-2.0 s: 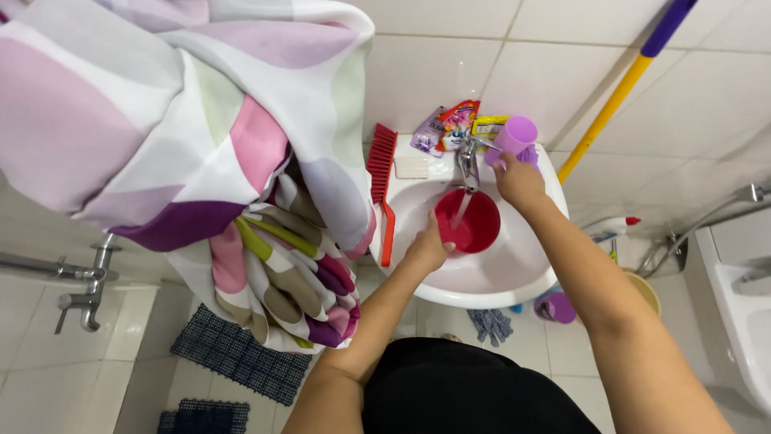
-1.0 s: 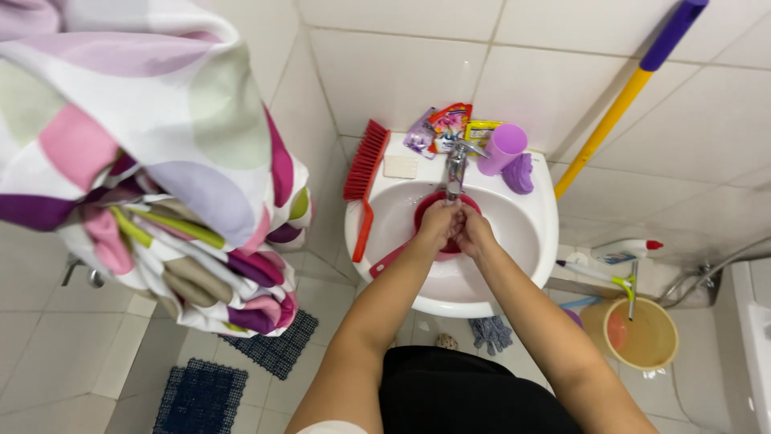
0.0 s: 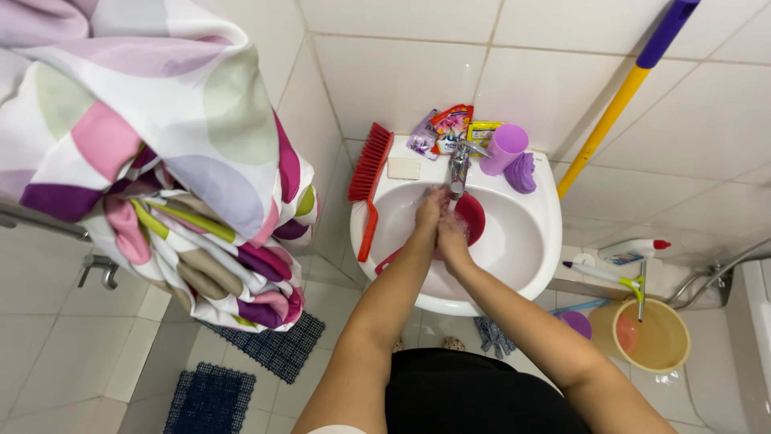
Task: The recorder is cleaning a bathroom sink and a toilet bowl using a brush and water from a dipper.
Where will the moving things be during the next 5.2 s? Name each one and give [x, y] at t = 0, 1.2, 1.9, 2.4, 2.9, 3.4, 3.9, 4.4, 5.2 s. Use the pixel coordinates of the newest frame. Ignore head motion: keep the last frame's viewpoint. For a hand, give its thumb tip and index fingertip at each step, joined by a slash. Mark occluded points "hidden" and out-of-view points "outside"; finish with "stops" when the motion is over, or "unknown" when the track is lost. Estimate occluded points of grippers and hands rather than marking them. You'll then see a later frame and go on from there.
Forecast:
red plastic water dipper: [463, 219] [463, 219] [463, 219] [463, 219] [457, 220] [455, 225] [501, 244] outside outside
left hand: [436, 186]/[450, 188] [435, 199]/[435, 195] [454, 221]/[454, 212] [459, 210]/[468, 201] [441, 238]/[435, 216] [446, 245]/[428, 211] [470, 273]/[455, 224] [604, 374]/[609, 314] outside
right hand: [442, 219]/[438, 210] [452, 202]/[449, 202] [448, 207]/[448, 210] [473, 191]/[479, 183] [478, 168]/[487, 159] [486, 223]/[498, 204] [498, 271]/[520, 261] [608, 364]/[585, 352] outside

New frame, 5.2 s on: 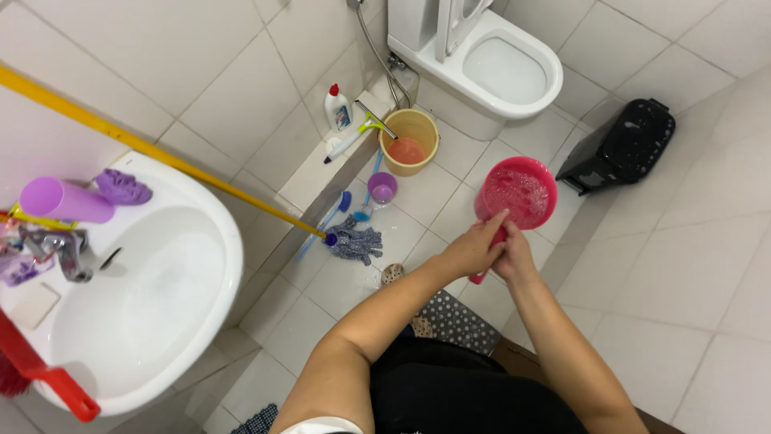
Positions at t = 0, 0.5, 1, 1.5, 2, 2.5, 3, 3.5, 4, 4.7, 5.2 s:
red plastic water dipper: [518, 195] [543, 114] [542, 47] [525, 47] [476, 78] [415, 124] [417, 174] [386, 266] [343, 296] [340, 292] [352, 299]
light blue long-handled toilet brush: [328, 218] [328, 218] [328, 218] [328, 218] [328, 218] [328, 218] [328, 218] [328, 218] [328, 218] [335, 232] [317, 285]
left hand: [502, 247]/[505, 208] [492, 145]/[490, 141] [518, 100]/[515, 108] [503, 95]/[501, 102] [440, 122]/[442, 124] [391, 162]/[389, 166] [366, 221]/[365, 221] [354, 280]/[354, 278] [328, 294]/[328, 293] [318, 275]/[305, 261] [311, 331]/[307, 326]
right hand: [505, 215]/[487, 216] [536, 152]/[531, 163] [541, 90]/[543, 104] [530, 88]/[535, 101] [491, 112]/[500, 123] [434, 156]/[442, 166] [436, 205]/[444, 216] [402, 290]/[407, 306] [349, 317]/[352, 331] [344, 307]/[344, 317] [356, 312]/[355, 322]

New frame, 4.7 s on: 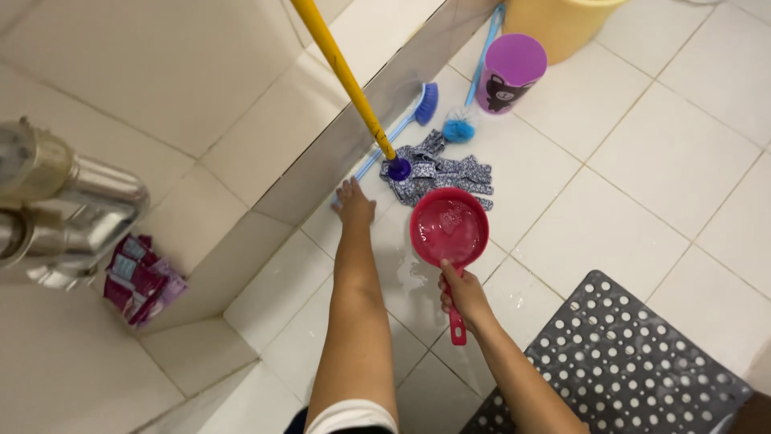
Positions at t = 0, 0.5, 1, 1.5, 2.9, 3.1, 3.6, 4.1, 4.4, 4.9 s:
red plastic water dipper: [448, 229] [491, 247] hidden hidden hidden hidden hidden hidden hidden hidden
light blue long-handled toilet brush: [393, 136] [369, 222] [541, 283] outside outside outside outside outside outside outside
left hand: [374, 203]/[351, 177] [368, 302]/[358, 293] outside unknown
right hand: [444, 262]/[443, 282] [484, 276]/[483, 299] unknown

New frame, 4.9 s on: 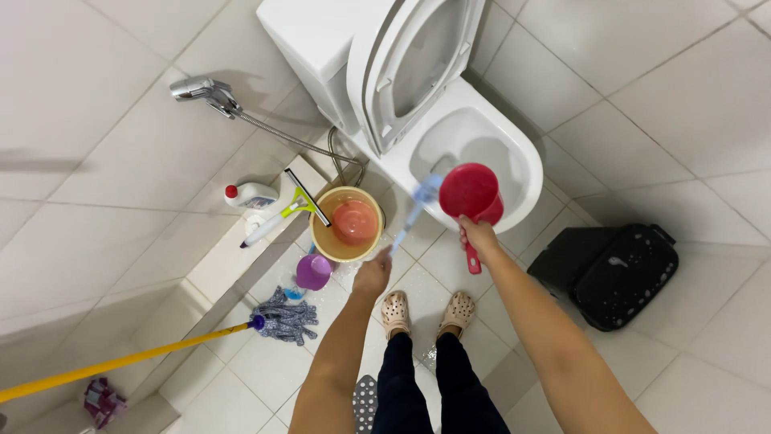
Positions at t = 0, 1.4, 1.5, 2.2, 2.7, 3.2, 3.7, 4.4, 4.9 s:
red plastic water dipper: [471, 197] [577, 164] [575, 149] [537, 96] [516, 108] [500, 173] [502, 183] [573, 183] [561, 123]
light blue long-handled toilet brush: [412, 216] [528, 161] [521, 141] [470, 110] [427, 156] [418, 198] [437, 208] [465, 192] [513, 153]
left hand: [384, 253]/[382, 238] [507, 194]/[506, 183] [502, 180]/[498, 169] [465, 155]/[462, 145] [418, 205]/[413, 193] [419, 250]/[413, 238] [431, 250]/[425, 239] [461, 221]/[456, 215] [518, 163]/[516, 166]
right hand: [459, 216]/[461, 229] [559, 174]/[557, 188] [557, 165]/[557, 178] [515, 122]/[513, 130] [500, 137]/[500, 144] [494, 200]/[497, 209] [493, 219]/[494, 223] [555, 217]/[555, 224] [554, 176]/[558, 156]

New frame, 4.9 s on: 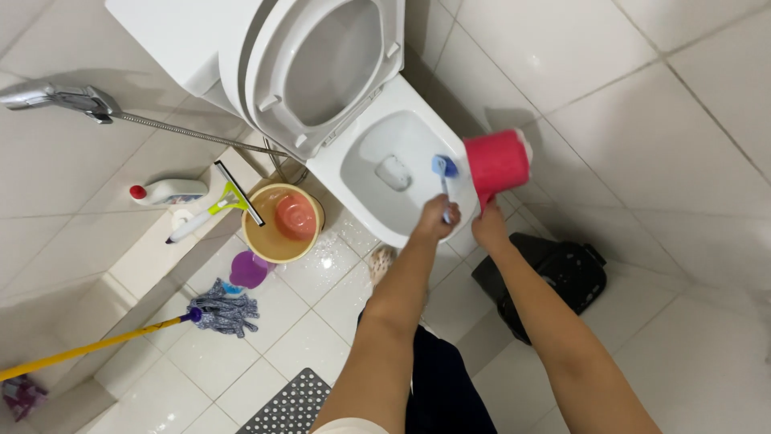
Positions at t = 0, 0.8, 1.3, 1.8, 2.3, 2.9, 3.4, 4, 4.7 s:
red plastic water dipper: [496, 163] [481, 164] [461, 216] [430, 212] [266, 269] outside outside outside outside
light blue long-handled toilet brush: [445, 186] [401, 170] [377, 223] [331, 260] [136, 391] outside outside outside outside
left hand: [448, 197]/[446, 199] [387, 201]/[389, 192] [383, 261]/[372, 254] [341, 314]/[330, 291] [215, 427]/[202, 416] outside outside outside outside
right hand: [480, 215]/[488, 195] [461, 209]/[465, 191] [450, 252]/[451, 250] [437, 246]/[437, 251] [288, 333]/[296, 321] outside outside outside outside

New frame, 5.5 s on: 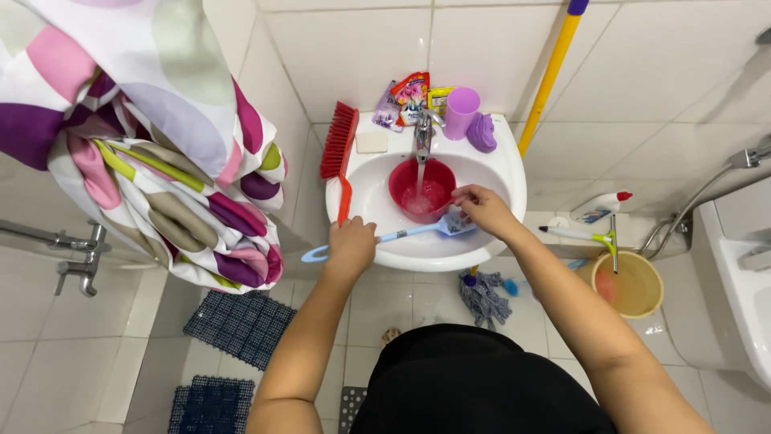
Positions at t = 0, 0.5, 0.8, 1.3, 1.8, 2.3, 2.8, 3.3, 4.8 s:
light blue long-handled toilet brush: [400, 234] [390, 217] stops
left hand: [378, 236]/[374, 230] [425, 177]/[431, 177] [436, 160]/[442, 166] [450, 170]/[453, 161] [424, 178]/[421, 172] [444, 165]/[444, 165] [422, 165]/[428, 171] [433, 161]/[438, 162] [439, 168]/[436, 164]
right hand: [463, 200]/[455, 193] [457, 192]/[448, 185] [465, 188]/[454, 185] [447, 157]/[434, 162] [426, 166]/[425, 169] [441, 156]/[432, 157] [420, 165]/[416, 165] [432, 163]/[426, 168] [457, 134]/[460, 122]

